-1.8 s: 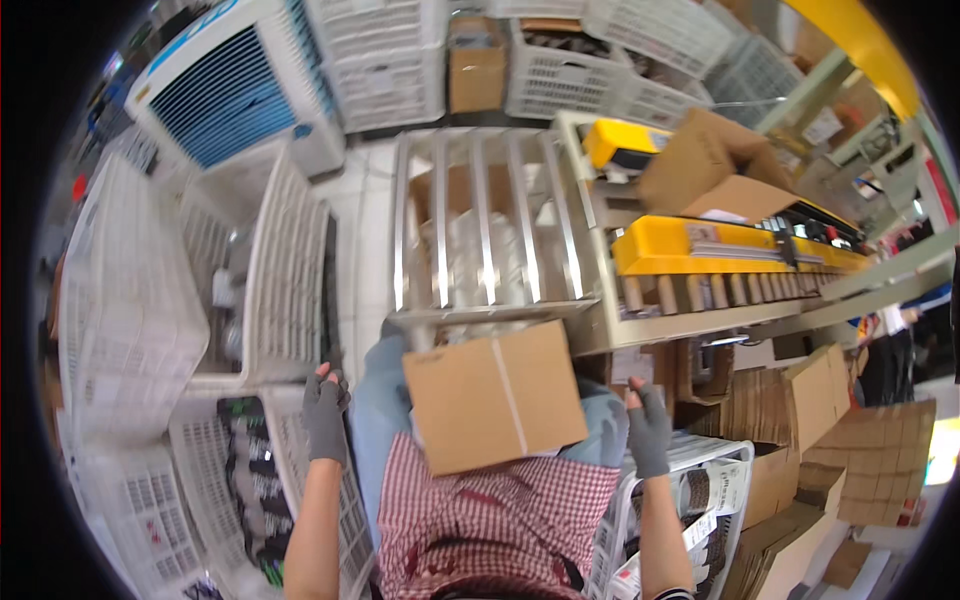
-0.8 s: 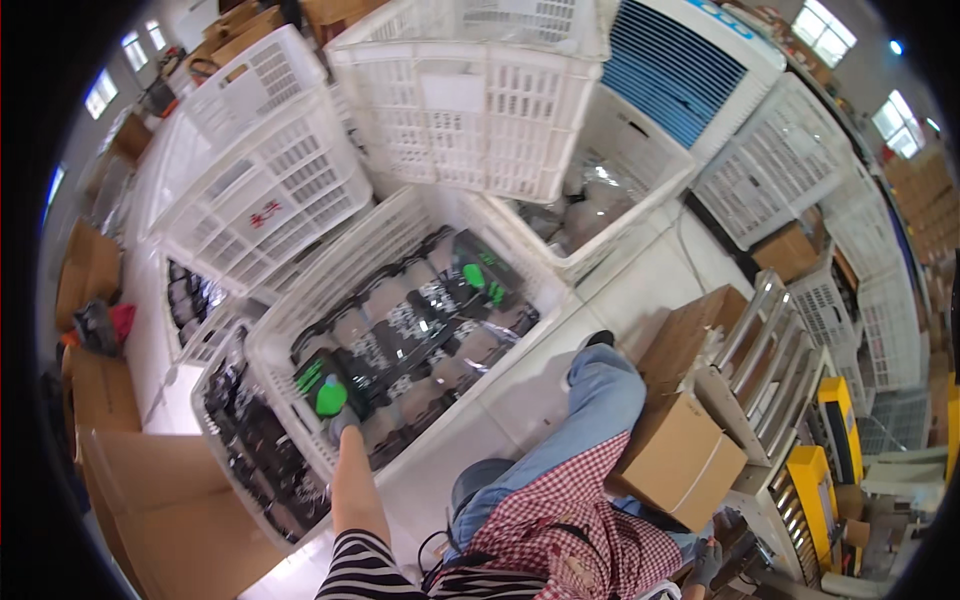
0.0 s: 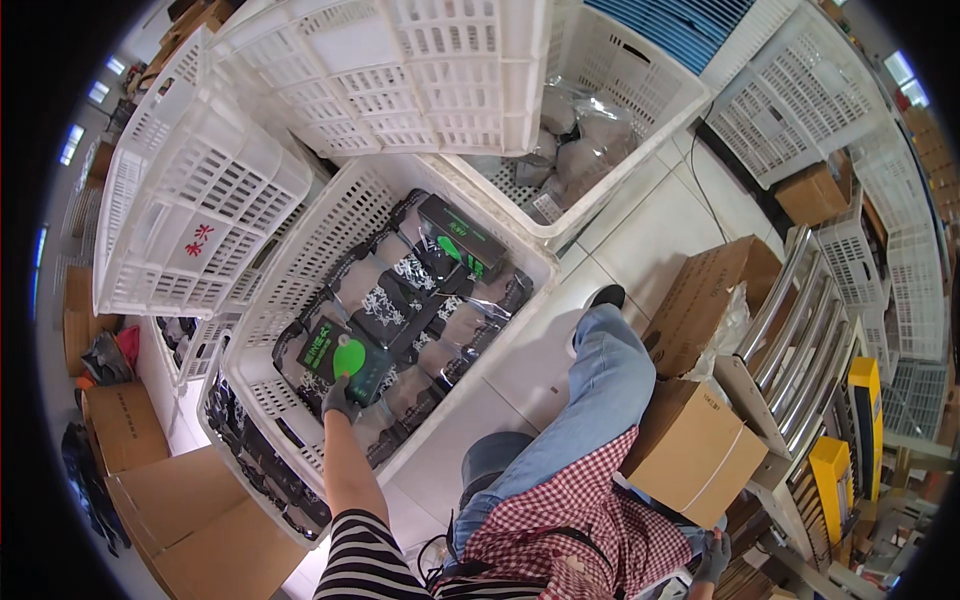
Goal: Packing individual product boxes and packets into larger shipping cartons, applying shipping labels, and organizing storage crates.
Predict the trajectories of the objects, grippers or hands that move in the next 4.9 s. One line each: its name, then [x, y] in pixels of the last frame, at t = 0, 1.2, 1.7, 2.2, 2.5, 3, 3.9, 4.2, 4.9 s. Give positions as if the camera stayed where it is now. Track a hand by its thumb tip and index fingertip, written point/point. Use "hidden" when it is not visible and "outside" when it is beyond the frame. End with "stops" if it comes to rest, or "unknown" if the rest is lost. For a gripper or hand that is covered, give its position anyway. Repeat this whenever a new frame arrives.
black and green product box: [343, 357] [410, 239] [418, 264] [695, 107] [640, 44] [623, 93] hidden hidden hidden
black and green product box: [461, 238] [460, 264] [444, 300] [734, 155] [665, 71] [645, 105] hidden hidden hidden
left hand: [346, 373]/[348, 378] [444, 231]/[385, 247] [394, 279]/[360, 268] [658, 183]/[662, 66] [641, 105]/[643, 39] [635, 94]/[610, 50] [631, 380]/[643, 360] [642, 383]/[634, 363] [680, 339]/[669, 327]
right hand: [720, 532]/[714, 529] [708, 530]/[703, 530] [699, 532]/[698, 528] [702, 529]/[700, 530] [700, 526]/[699, 526] [699, 531]/[699, 532] [653, 569]/[656, 563] outside outside

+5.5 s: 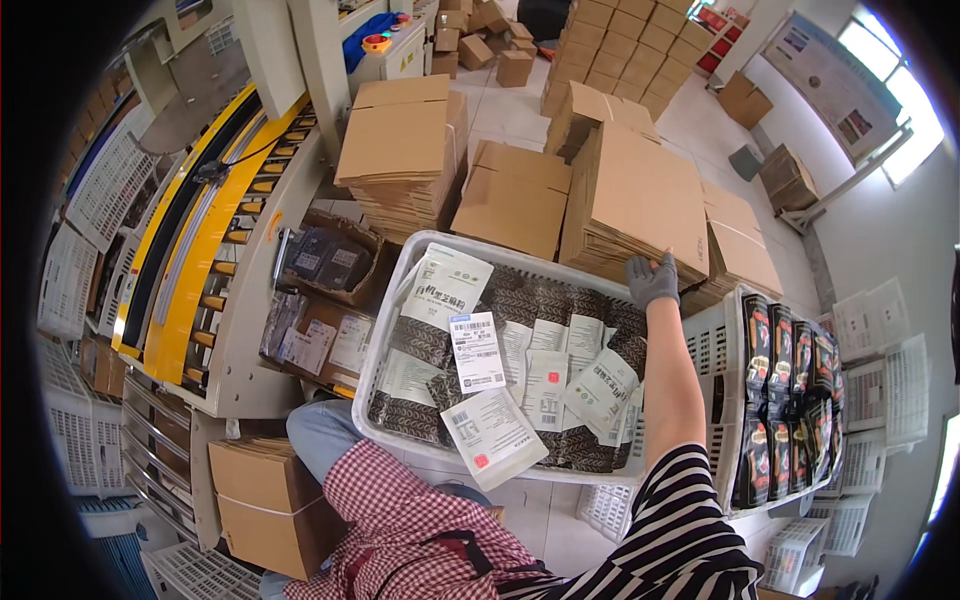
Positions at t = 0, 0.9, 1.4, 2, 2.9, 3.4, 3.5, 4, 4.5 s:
stack of flattened cartons: [651, 198] [678, 145] [212, 452] [288, 528] [286, 520] [295, 512] [314, 523] [321, 546] [331, 558]
left hand: outside outside [187, 572]/[208, 531] outside/[288, 593] outside [279, 598]/[287, 585] [279, 599]/[288, 586] outside/[292, 597] outside
right hand: [669, 248]/[649, 258] [727, 205]/[715, 194] [315, 440]/[274, 364] [310, 454]/[298, 437] [263, 450]/[253, 443] [289, 466]/[281, 439] [290, 436]/[288, 418] [360, 360]/[381, 355] [368, 356]/[389, 347]

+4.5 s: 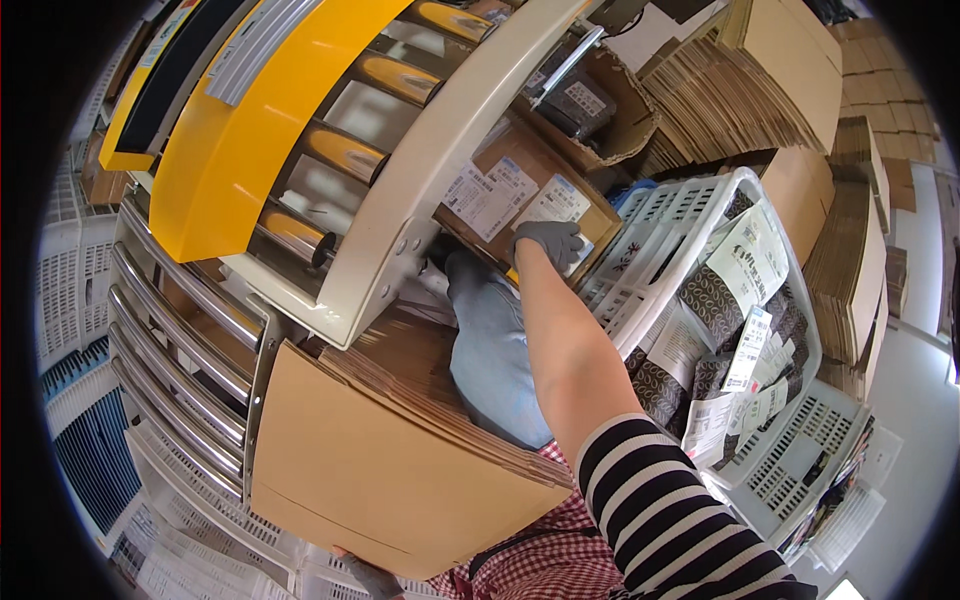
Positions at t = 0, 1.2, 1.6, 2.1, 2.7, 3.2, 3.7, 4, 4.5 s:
stack of flattened cartons: [390, 465] [387, 440] stops
white shipping label: [555, 210] [386, 553] [407, 572] [425, 569] outside outside outside [470, 595] [386, 552]
left hand: [332, 548]/[337, 524] [419, 587]/[388, 561] [412, 595]/[406, 578] [423, 597]/[410, 571] outside/[443, 583] outside/[454, 595] outside/[464, 580] [468, 591]/[456, 576] [452, 589]/[448, 573]
right hand: [542, 230]/[576, 233] [438, 563]/[429, 537] [443, 597]/[436, 570] [450, 588]/[453, 572] outside/[475, 595] outside/[479, 589] [483, 592]/[462, 562] [471, 577]/[454, 554] [325, 517]/[317, 494]

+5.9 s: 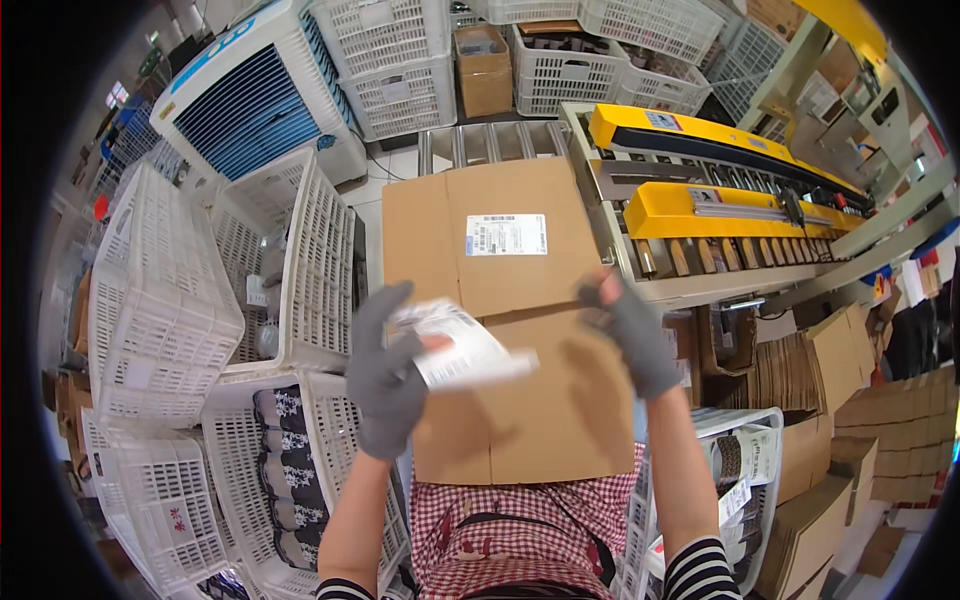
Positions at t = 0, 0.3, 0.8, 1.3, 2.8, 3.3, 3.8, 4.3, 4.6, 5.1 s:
flattened brown carton: [522, 393] [522, 393] [522, 393] [522, 393] [513, 386] [545, 387] stops
white shipping label: [458, 345] [533, 374] [537, 389] [515, 392] [549, 395] stops
white shipping label: hidden hidden hidden hidden hidden [676, 361] [667, 378] [692, 364] [694, 413] [686, 413]
left hand: [422, 348]/[422, 333] [489, 408]/[470, 366] [527, 461]/[527, 445] [422, 408]/[428, 401] [410, 262]/[419, 259] [383, 310]/[390, 309] [309, 378]/[323, 377] [349, 379]/[360, 377] [349, 324]/[360, 331] [355, 332]/[359, 332]
right hand: [606, 287]/[596, 278] [548, 410]/[562, 360] [559, 438]/[568, 404] [593, 397]/[582, 398] [606, 440]/[630, 406] [664, 376]/[675, 373] [633, 356]/[656, 351] [687, 369]/[683, 368] [688, 427]/[681, 420] [675, 433]/[668, 428]

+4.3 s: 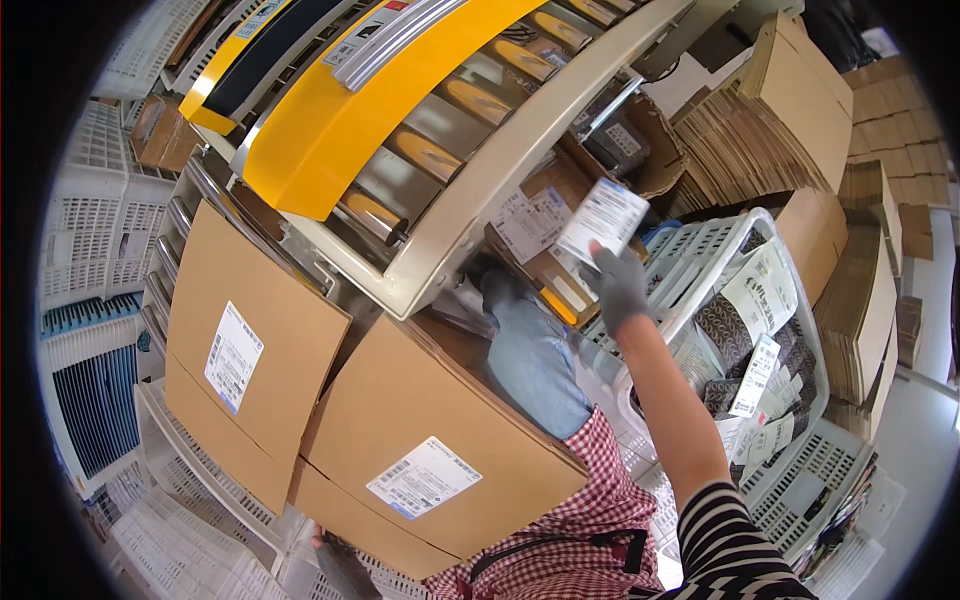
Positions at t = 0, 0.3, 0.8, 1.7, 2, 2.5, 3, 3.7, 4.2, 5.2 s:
flattened brown carton: [425, 447] [425, 447] [425, 447] [425, 447] [425, 447] [412, 464] [416, 484] [270, 393] [229, 371] [229, 371]
white shipping label: [602, 226] [644, 311] [631, 341] [602, 442] [540, 534] outside [355, 585] [262, 532] outside outside
left hand: [308, 538]/[318, 516] [264, 507]/[279, 490] [274, 506]/[277, 499] [390, 534]/[393, 527] [498, 560]/[495, 543] [382, 563]/[389, 567] [387, 568]/[395, 577] [284, 480]/[279, 468] [378, 556]/[379, 547] [431, 599]/[425, 595]
right hand: [598, 242]/[594, 237] [645, 339]/[632, 323] [627, 378]/[615, 364] [608, 465]/[583, 442] [570, 534]/[545, 505] [556, 461]/[553, 435] [569, 451]/[570, 428] [376, 355]/[370, 311] [399, 551]/[389, 518] [447, 596]/[434, 579]

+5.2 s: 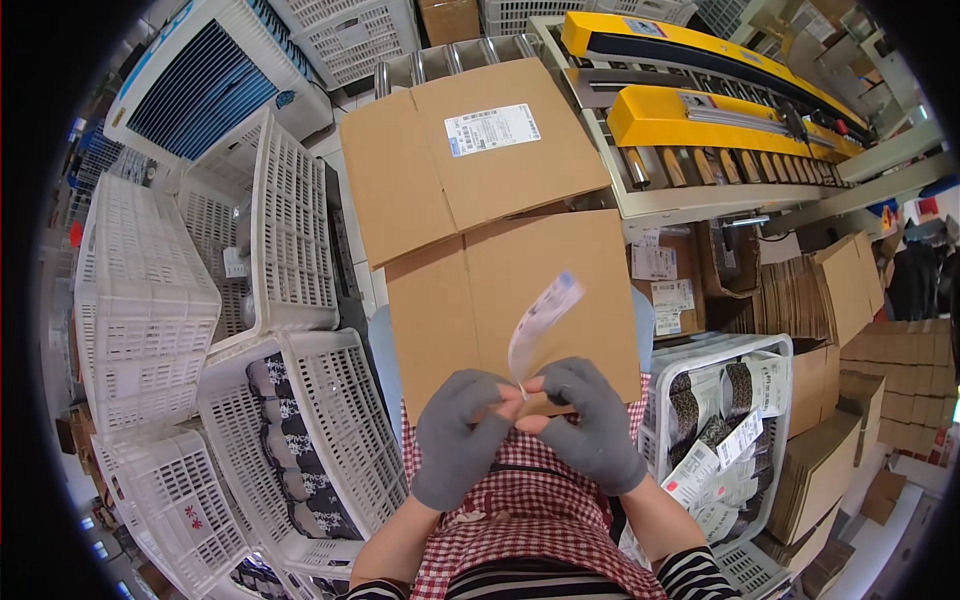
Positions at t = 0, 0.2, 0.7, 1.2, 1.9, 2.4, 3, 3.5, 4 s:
flattened brown carton: [470, 154] [470, 154] [470, 154] [470, 154] [490, 152] [493, 167] [478, 163] [490, 170] [498, 163]
flattened brown carton: [510, 315] [510, 315] [510, 315] [510, 315] [545, 325] [663, 411] [697, 505] [727, 498] [727, 498]
white shipping label: [540, 325] [504, 352] [536, 329] [541, 316] [777, 427] stops
white shipping label: hidden hidden hidden hidden [693, 280] [693, 280] [693, 280] [693, 280] [663, 260]
label backing paper: hidden [488, 348] [456, 337] [366, 334] hidden hidden hidden hidden hidden
left hand: [512, 402]/[509, 395] [484, 397]/[483, 390] [403, 359]/[410, 349] [343, 317]/[348, 321] [482, 261]/[488, 269] [497, 229]/[506, 236] [464, 208]/[476, 214] [350, 224]/[365, 226] [306, 299]/[312, 295]
right hand: [536, 402]/[547, 373] [554, 380]/[554, 374] [584, 350]/[573, 337] [552, 345]/[559, 313] [611, 345]/[624, 345] [731, 479]/[725, 464] [656, 567]/[655, 561] [693, 323]/[685, 319] [648, 271]/[643, 249]

